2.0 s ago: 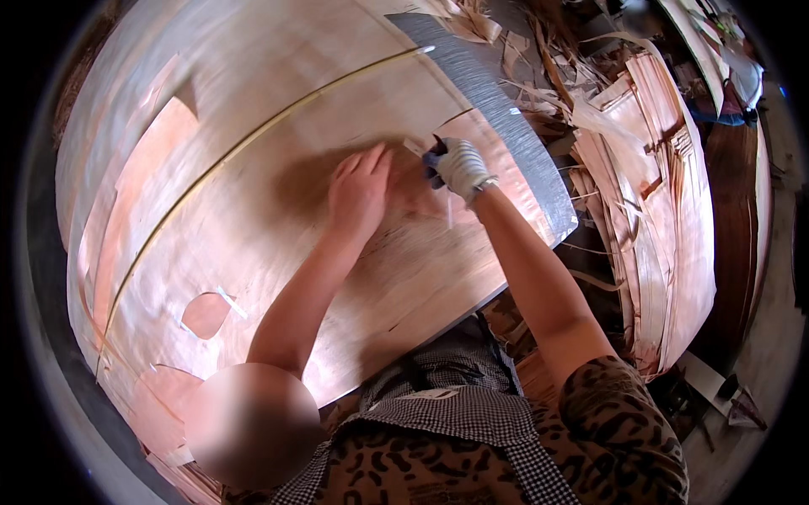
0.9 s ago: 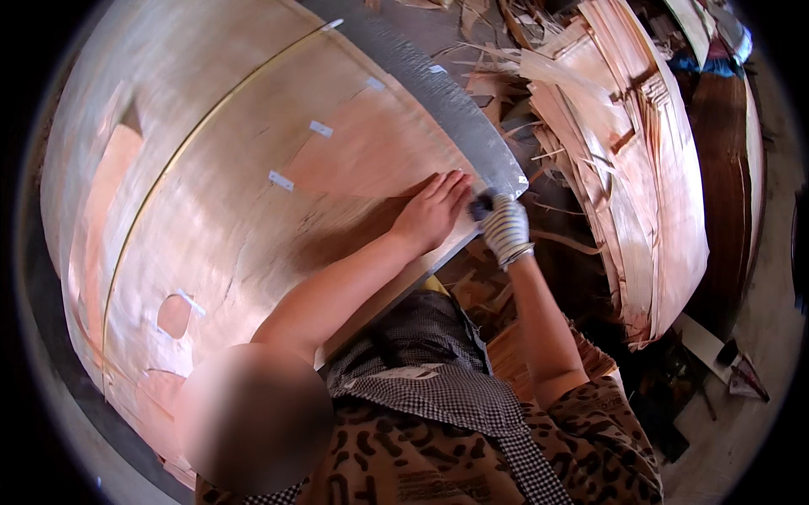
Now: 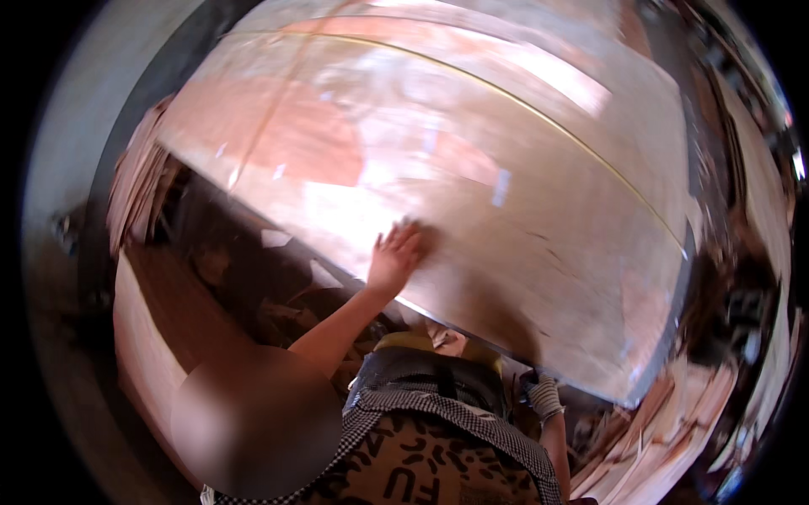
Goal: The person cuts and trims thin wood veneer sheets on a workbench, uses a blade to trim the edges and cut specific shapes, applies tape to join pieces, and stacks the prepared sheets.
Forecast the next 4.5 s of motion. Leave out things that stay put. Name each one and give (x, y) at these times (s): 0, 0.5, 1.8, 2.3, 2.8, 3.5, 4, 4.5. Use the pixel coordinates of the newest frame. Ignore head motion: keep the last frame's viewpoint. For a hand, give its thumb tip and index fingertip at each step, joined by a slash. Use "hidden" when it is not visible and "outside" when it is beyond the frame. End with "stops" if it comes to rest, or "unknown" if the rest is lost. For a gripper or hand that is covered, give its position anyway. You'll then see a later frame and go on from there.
black utility knife: (527, 381) (441, 281) (333, 319) (323, 335) (386, 164) (470, 150) (511, 40) (530, 111)
long bamboo stick: (518, 101) (518, 101) (518, 101) (439, 105) (406, 165) (433, 146) (475, 58) (471, 44)
large pale veneer sheet: (506, 126) (506, 126) (309, 77) (346, 72) (339, 99) (311, 52) stops
long pink veneer piece: (480, 48) (480, 48) (480, 48) (463, 60) (450, 110) (311, 73) (337, 132) (385, 161)
thin curled veneer strip: (265, 107) (265, 107) (265, 107) (295, 87) (271, 105) (255, 84) (245, 71) (245, 71)
left hand: (412, 257)/(418, 236) (267, 253)/(260, 236) (273, 156)/(267, 125) (299, 147)/(301, 116) (338, 106)/(344, 67) (168, 87)/(175, 81) (190, 128)/(201, 126) (286, 118)/(285, 92)
right hand: (528, 375)/(530, 368) (436, 280)/(438, 280) (328, 322)/(335, 317) (318, 333)/(329, 330) (383, 161)/(391, 149) (462, 147)/(477, 149) (512, 43)/(513, 39) (524, 113)/(523, 108)

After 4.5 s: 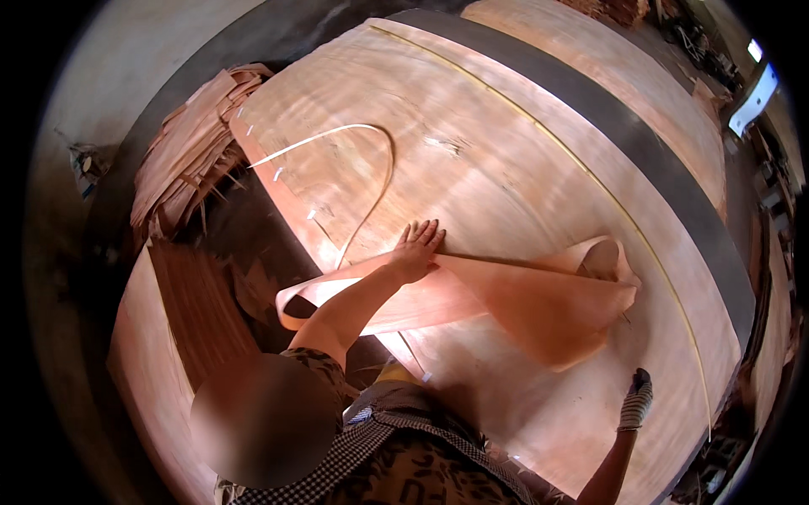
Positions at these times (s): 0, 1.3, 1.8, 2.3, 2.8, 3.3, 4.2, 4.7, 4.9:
black utility knife: (638, 377) (467, 340) outside (536, 356) (523, 229) (533, 184) (372, 87) (417, 185) (408, 180)
long pink veneer piece: (487, 293) (425, 279) (458, 375) (335, 280) (415, 231) (419, 195) (409, 192) (452, 254) (452, 254)
left hand: (435, 267)/(442, 231) (309, 228)/(316, 209) (297, 297)/(327, 292) (192, 128)/(205, 127) (338, 120)/(328, 110) (344, 100)/(331, 84) (356, 81)/(359, 71) (376, 88)/(381, 80) (425, 142)/(434, 129)
right hand: (634, 378)/(636, 370) (468, 316)/(485, 285) outside/(571, 497) (525, 344)/(534, 335) (518, 224)/(527, 231) (529, 182)/(538, 186) (371, 94)/(378, 94) (419, 185)/(425, 188) (421, 198)/(425, 196)

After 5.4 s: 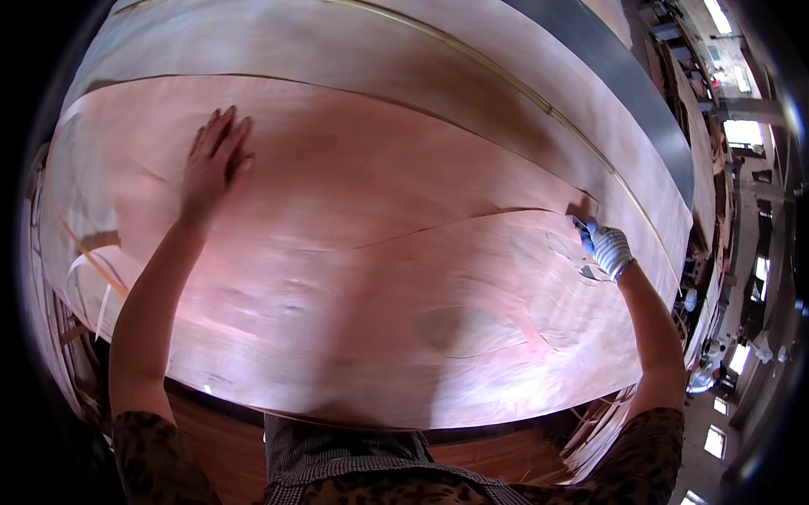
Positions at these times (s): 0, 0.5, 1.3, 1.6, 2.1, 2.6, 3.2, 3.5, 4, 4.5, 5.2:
black utility knife: (582, 230) (378, 177) (391, 112) (372, 100) (577, 221) (647, 189) (381, 343) (383, 311) (481, 436) (582, 438) (606, 304)
long pink veneer piece: (354, 208) (354, 208) (354, 208) (354, 208) (361, 203) (343, 208) (270, 202) (290, 187) (382, 282) (428, 340) (475, 261)
left hand: (242, 156)/(247, 120) (155, 110)/(155, 83) (140, 108)/(136, 81) (327, 133)/(328, 95) (302, 136)/(305, 102) (307, 130)/(301, 92) unknown
right hand: (587, 233)/(592, 228) (373, 177)/(375, 163) (409, 91)/(386, 91) (395, 118)/(402, 115) (575, 222)/(578, 217) (632, 187)/(633, 183) (375, 361)/(387, 324) (386, 312)/(388, 294) (492, 439)/(500, 436) (578, 445)/(585, 442) (601, 313)/(605, 302)

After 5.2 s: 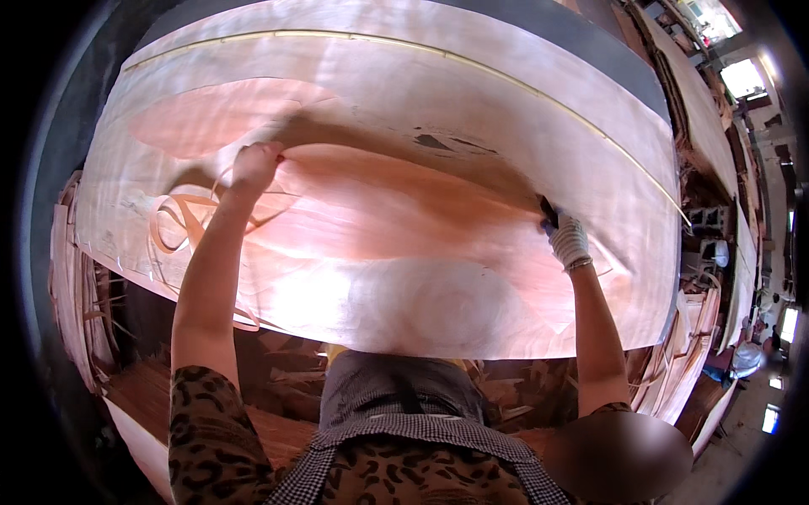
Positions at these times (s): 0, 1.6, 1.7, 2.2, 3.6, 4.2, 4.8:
black utility knife: (549, 212) (405, 169) (453, 178) (509, 139) (558, 145) (548, 144) (500, 391)
long pink veneer piece: (398, 202) (423, 150) (423, 150) (423, 150) (423, 150) (420, 123) (396, 169)
left hand: (278, 156)/(278, 155) (383, 137)/(385, 117) (407, 146)/(410, 126) (407, 151)/(408, 128) (395, 142)/(392, 127) (404, 141)/(402, 127) (367, 132)/(362, 101)
right hand: (542, 223)/(549, 212) (415, 177)/(421, 174) (463, 185)/(468, 180) (514, 147)/(516, 142) (558, 154)/(560, 142) (541, 147)/(552, 143) (488, 379)/(501, 380)

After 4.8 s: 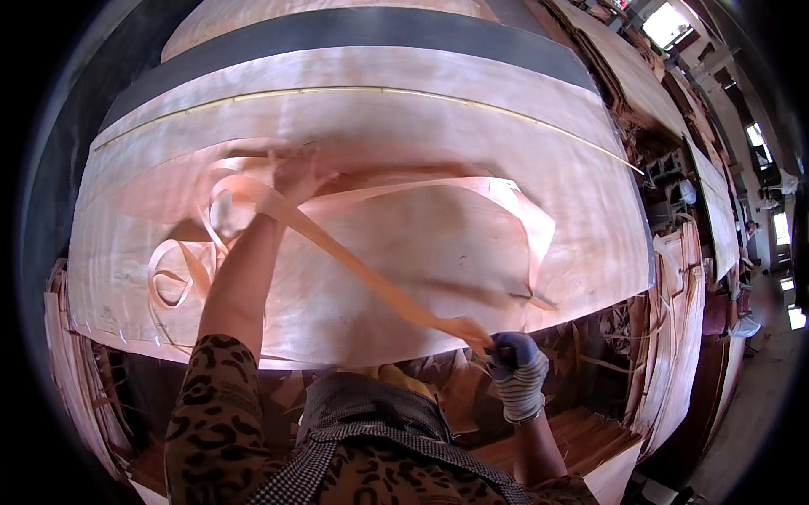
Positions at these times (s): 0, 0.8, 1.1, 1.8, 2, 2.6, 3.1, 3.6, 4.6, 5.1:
black utility knife: (501, 355) hidden hidden (355, 305) (398, 328) (415, 99) outside (566, 203) (491, 200) (460, 193)
long pink veneer piece: (360, 196) (421, 393) (443, 384) hidden hidden hidden hidden hidden hidden hidden
thin curled veneer strip: hidden (189, 334) (241, 324) (221, 389) hidden hidden hidden hidden hidden hidden
short white tape strip: hidden hidden hidden hidden hidden hidden hidden (545, 177) (484, 182) (431, 189)
left hand: (329, 172)/(320, 146) (393, 396)/(408, 377) (386, 303)/(382, 278) (223, 225)/(230, 211) (206, 189)/(217, 174) unknown
right hand: (487, 348)/(498, 344) (563, 437)/(564, 432) (539, 468)/(544, 464) (354, 315)/(364, 303) (391, 336)/(401, 328) (374, 122)/(385, 119) (202, 29)/(213, 35) (534, 209)/(532, 211) (489, 208)/(493, 211) (445, 205)/(445, 210)

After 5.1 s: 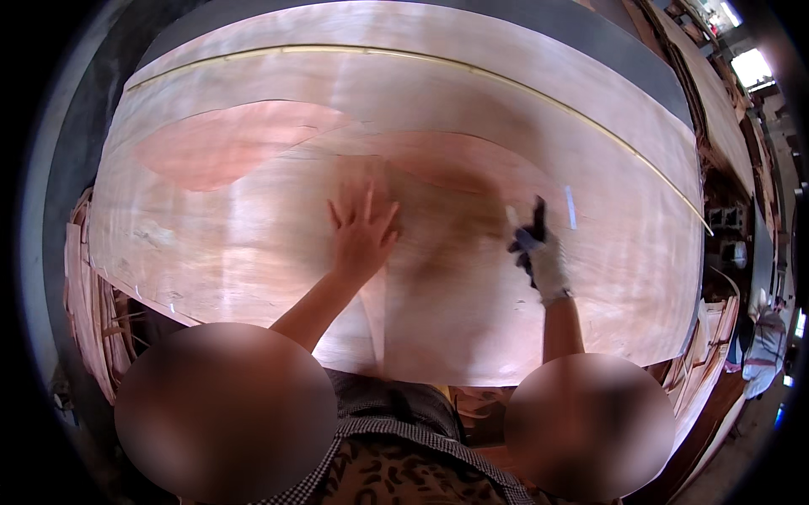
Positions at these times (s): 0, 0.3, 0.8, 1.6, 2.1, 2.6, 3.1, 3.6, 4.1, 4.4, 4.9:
black utility knife: (538, 220) (411, 130) (424, 169) (558, 188) hidden hidden (587, 230) (512, 210) (371, 110) (381, 120) (405, 141)
short white tape strip: (513, 220) (377, 135) (386, 157) (390, 152) (390, 152) (390, 152) (390, 152) (390, 152) hidden hidden hidden
short white tape strip: hidden hidden hidden hidden hidden hidden (554, 233) (499, 270) (352, 118) (358, 131) (387, 138)
left hand: (390, 231)/(393, 202) (342, 170)/(340, 144) (384, 190)/(403, 170) (379, 83)/(387, 79) unknown
right hand: (519, 230)/(517, 234) (396, 144)/(397, 150) (413, 179)/(426, 185) (545, 198)/(548, 200) unknown

